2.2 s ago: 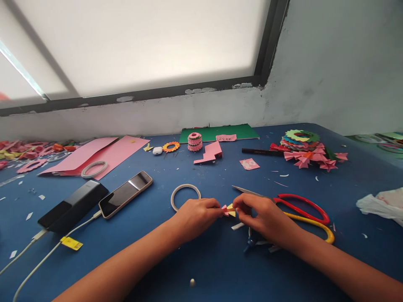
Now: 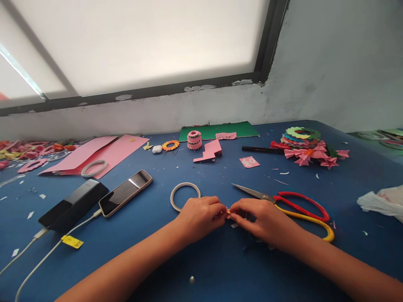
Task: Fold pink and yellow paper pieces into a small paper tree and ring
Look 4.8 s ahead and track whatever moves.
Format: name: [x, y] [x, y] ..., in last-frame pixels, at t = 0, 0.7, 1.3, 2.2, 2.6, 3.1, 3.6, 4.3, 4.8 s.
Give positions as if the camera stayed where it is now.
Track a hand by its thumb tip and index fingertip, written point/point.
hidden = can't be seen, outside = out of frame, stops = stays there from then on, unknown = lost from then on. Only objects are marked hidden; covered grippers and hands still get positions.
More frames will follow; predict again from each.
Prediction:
small pink and yellow folded paper tree: [228, 213] [228, 214] [231, 217] [228, 216] [223, 218] stops
left hand: [224, 214]/[224, 214] [225, 214]/[226, 215] [228, 216]/[225, 215] [217, 215]/[217, 219] [220, 219]/[219, 220] [219, 218]/[222, 221] [212, 223]/[214, 223] [214, 219]/[214, 221] [221, 219]/[221, 219]
right hand: [233, 215]/[231, 219] [233, 212]/[231, 217] [234, 214]/[229, 218] [231, 214]/[228, 217] [226, 215]/[224, 221] stops

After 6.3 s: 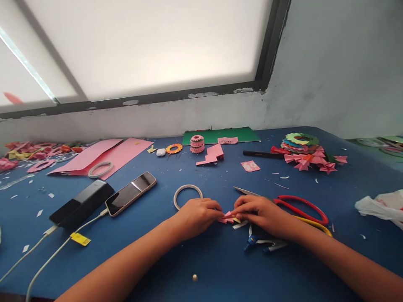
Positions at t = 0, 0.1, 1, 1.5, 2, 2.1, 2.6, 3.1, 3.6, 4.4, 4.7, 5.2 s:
small pink and yellow folded paper tree: [229, 218] [229, 218] [229, 208] [230, 208] [230, 214] [232, 215] [228, 211] [226, 212] [226, 211] [227, 218] [228, 221] [228, 216]
left hand: [218, 215]/[224, 220] [215, 214]/[225, 220] [222, 213]/[226, 209] [224, 212]/[229, 211] [232, 220]/[233, 214] [231, 220]/[233, 217] [228, 216]/[229, 203] [233, 223]/[233, 201] [234, 223]/[235, 200] [232, 224]/[238, 208] [233, 227]/[242, 210] [231, 223]/[235, 208]
right hand: [234, 215]/[229, 219] [236, 218]/[229, 219] [242, 215]/[232, 206] [241, 213]/[234, 208] [242, 214]/[236, 214] [240, 218]/[234, 216] [236, 224]/[230, 217] [233, 218]/[228, 220] [235, 215]/[228, 218] [231, 218]/[228, 223] [232, 216]/[234, 229] [235, 221]/[233, 220]

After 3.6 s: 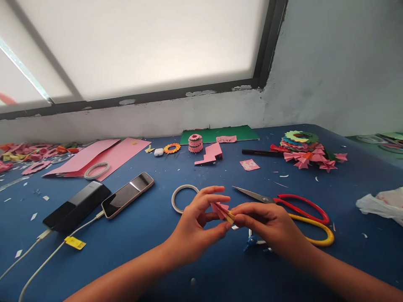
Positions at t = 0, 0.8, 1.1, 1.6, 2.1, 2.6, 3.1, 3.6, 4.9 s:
small pink and yellow folded paper tree: [224, 212] [225, 219] [227, 223] [227, 218] [228, 220] [228, 215] [226, 216] [225, 219] [237, 227]
left hand: [233, 225]/[234, 201] [231, 225]/[237, 209] [232, 229]/[241, 211] [230, 225]/[234, 209] [228, 229]/[240, 221] [232, 225]/[234, 207] [236, 223]/[236, 209] [235, 228]/[234, 212] [244, 231]/[245, 210]
right hand: [233, 217]/[227, 219] [230, 219]/[227, 224] [231, 218]/[233, 231] [234, 223]/[232, 222] [238, 219]/[231, 222] [240, 220]/[234, 220] [235, 219]/[231, 222] [236, 223]/[232, 223] [239, 218]/[237, 227]

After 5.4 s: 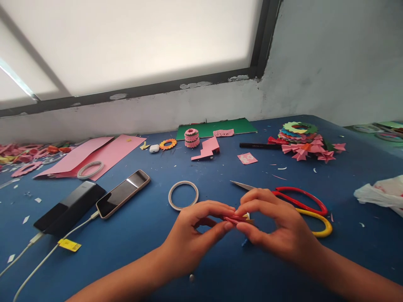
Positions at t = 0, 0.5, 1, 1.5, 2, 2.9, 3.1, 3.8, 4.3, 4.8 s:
small pink and yellow folded paper tree: [237, 219] [233, 219] [233, 219] [234, 228] [233, 229] [228, 223] [228, 224] [234, 229] [233, 216] [235, 218]
left hand: [235, 224]/[239, 217] [230, 226]/[236, 226] [234, 227]/[233, 219] [236, 226]/[233, 219] [236, 226]/[231, 218] [238, 229]/[231, 219] [238, 233]/[233, 222] [240, 233]/[236, 221] [227, 227]/[218, 217] [229, 233]/[223, 225]
right hand: [237, 220]/[236, 219] [242, 218]/[233, 223] [241, 222]/[234, 224] [240, 224]/[232, 225] [240, 224]/[232, 225] [238, 220]/[236, 228] [238, 220]/[236, 230] [237, 220]/[242, 235] [246, 232]/[245, 210] [248, 216]/[243, 216]

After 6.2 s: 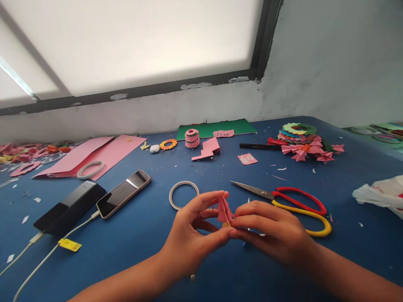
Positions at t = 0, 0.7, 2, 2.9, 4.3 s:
small pink and yellow folded paper tree: [225, 212] [227, 210] [228, 211] [226, 208] [213, 228]
left hand: [237, 231]/[227, 195] [235, 227]/[228, 191] [223, 213]/[223, 197] [215, 205]/[220, 203] [227, 188]/[229, 184]
right hand: [236, 230]/[232, 230] [238, 226]/[232, 225] [241, 214]/[235, 213] [237, 213]/[230, 213] [228, 205]/[223, 205]

